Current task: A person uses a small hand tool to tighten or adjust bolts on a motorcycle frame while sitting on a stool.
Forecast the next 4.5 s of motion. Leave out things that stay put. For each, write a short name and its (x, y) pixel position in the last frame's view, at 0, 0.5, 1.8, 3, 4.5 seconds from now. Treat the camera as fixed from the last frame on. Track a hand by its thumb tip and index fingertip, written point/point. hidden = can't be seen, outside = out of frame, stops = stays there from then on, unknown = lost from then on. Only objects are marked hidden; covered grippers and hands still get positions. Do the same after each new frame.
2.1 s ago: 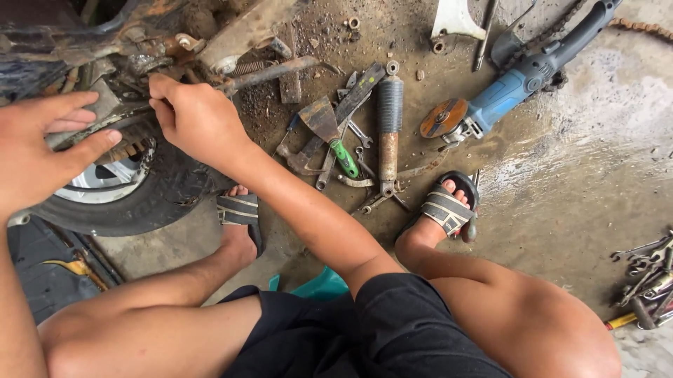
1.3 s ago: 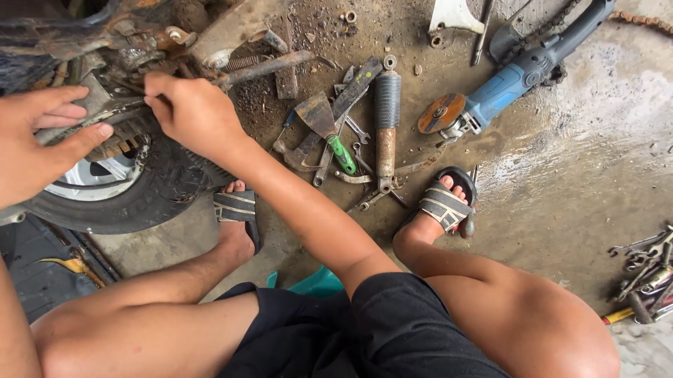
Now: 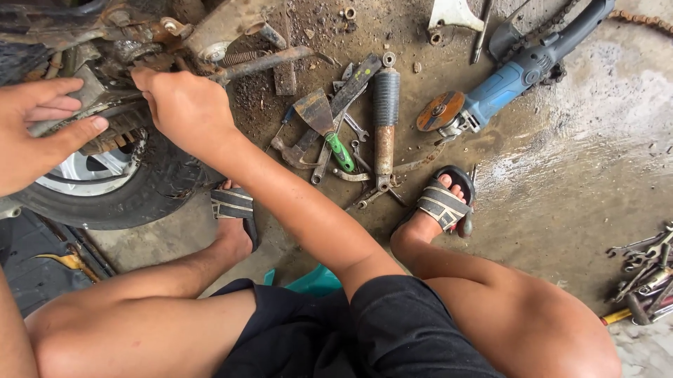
right hand: (155, 90)/(145, 91) (140, 85)/(141, 91) (153, 91)/(143, 85) (145, 95)/(140, 87) (153, 95)/(147, 105)

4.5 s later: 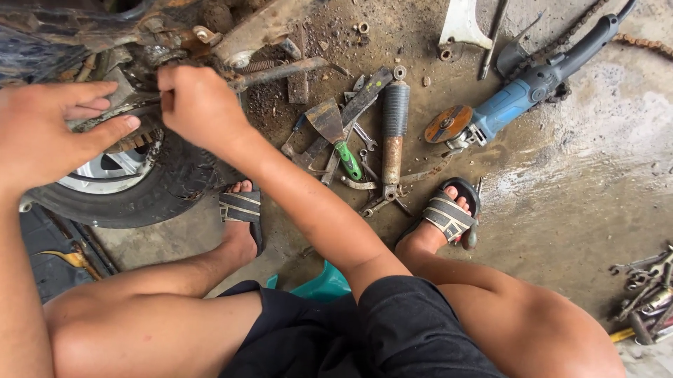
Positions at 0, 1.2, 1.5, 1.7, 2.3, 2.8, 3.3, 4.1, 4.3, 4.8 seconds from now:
small screwdriver with amber handle: (154, 90) (157, 85) (155, 86) (156, 83) (152, 75) (145, 80) (228, 111) (230, 96) (226, 94) (232, 106)
left hand: (135, 121)/(115, 85) (123, 127)/(95, 80) (121, 127)/(99, 76) (114, 133)/(93, 83) (110, 130)/(90, 80) (123, 128)/(98, 81) (109, 123)/(108, 108) (68, 182)/(70, 141) (72, 187)/(71, 147) (91, 186)/(86, 143)
right hand: (175, 98)/(169, 107) (165, 97)/(150, 83) (166, 100)/(155, 83) (167, 93)/(152, 82) (168, 81)/(177, 94) (168, 89)/(175, 100) (249, 120)/(237, 126) (227, 105)/(224, 87) (233, 100)/(223, 86) (234, 116)/(226, 97)

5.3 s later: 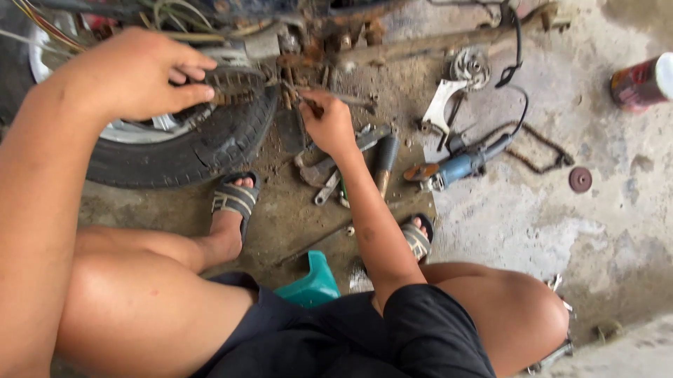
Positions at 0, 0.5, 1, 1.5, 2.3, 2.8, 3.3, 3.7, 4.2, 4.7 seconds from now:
small screwdriver with amber handle: (305, 99) (324, 100) (390, 76) (387, 25) (372, 27) stops
left hand: (208, 96)/(209, 66) (257, 92)/(260, 59) (309, 70)/(313, 39) (339, 85)/(337, 60) (325, 75)/(322, 51) (330, 74)/(325, 67) (334, 61)/(327, 53) (331, 62)/(321, 54) (332, 66)/(321, 58) (324, 67)/(312, 62)
right hand: (302, 106)/(301, 92) (323, 108)/(320, 102) (379, 78)/(372, 60) (388, 29)/(388, 32) (377, 29)/(379, 33) (375, 30)/(382, 33) (371, 33)/(373, 33) (375, 26)/(379, 24) (375, 28)/(373, 30) (371, 30)/(378, 31)

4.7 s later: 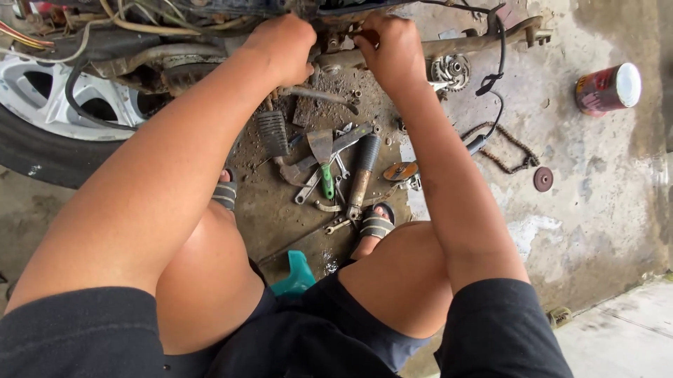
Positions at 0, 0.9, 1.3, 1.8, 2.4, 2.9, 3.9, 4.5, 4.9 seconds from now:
small screwdriver with amber handle: (365, 35) (366, 34) (353, 34) (351, 36) (354, 35) (348, 36) (363, 35) (374, 45) (382, 52)
left hand: (309, 72)/(297, 66) (313, 75)/(297, 65) (314, 77)/(301, 67) (318, 69)/(304, 62) (311, 75)/(298, 66) (311, 67)/(297, 57) (310, 78)/(295, 68) (313, 78)/(299, 67) (304, 81)/(304, 51)
right hand: (359, 38)/(366, 39) (369, 39)/(371, 33) (359, 38)/(361, 34) (360, 38)/(362, 39) (360, 40)/(363, 38) (354, 37)/(354, 42) (359, 39)/(361, 37) (335, 35)/(345, 45) (377, 53)/(378, 56)

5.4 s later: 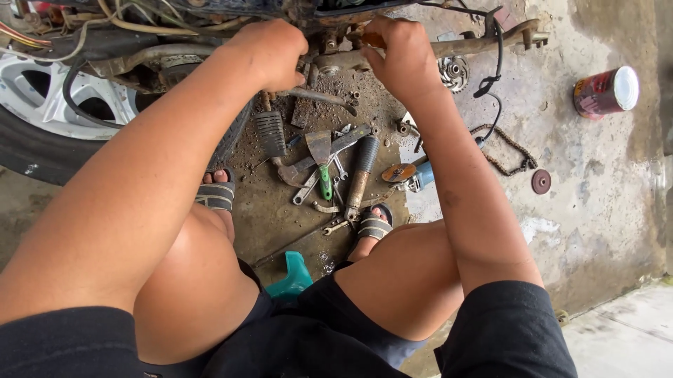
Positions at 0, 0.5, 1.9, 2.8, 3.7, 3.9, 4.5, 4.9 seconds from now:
right hand: (366, 49)/(366, 38) (364, 35)/(362, 31) (366, 33)/(365, 25) (362, 44)/(360, 40) unknown

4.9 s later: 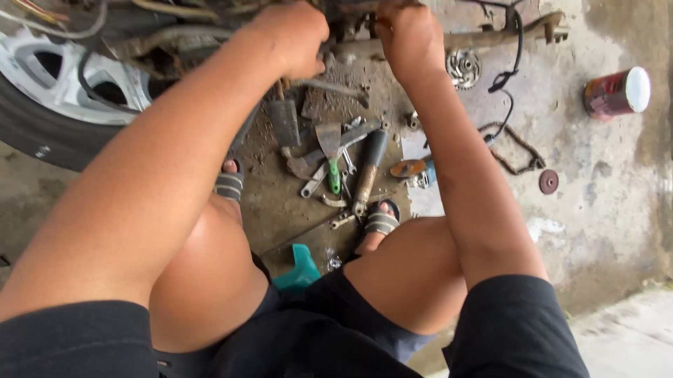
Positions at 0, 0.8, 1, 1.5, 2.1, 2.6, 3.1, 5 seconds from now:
left hand: (318, 63)/(305, 53) (316, 67)/(307, 61) (319, 59)/(307, 52) (316, 61)/(303, 54) (326, 64)/(313, 56) (320, 63)/(311, 50) (320, 52)/(316, 21) (323, 53)/(307, 47)

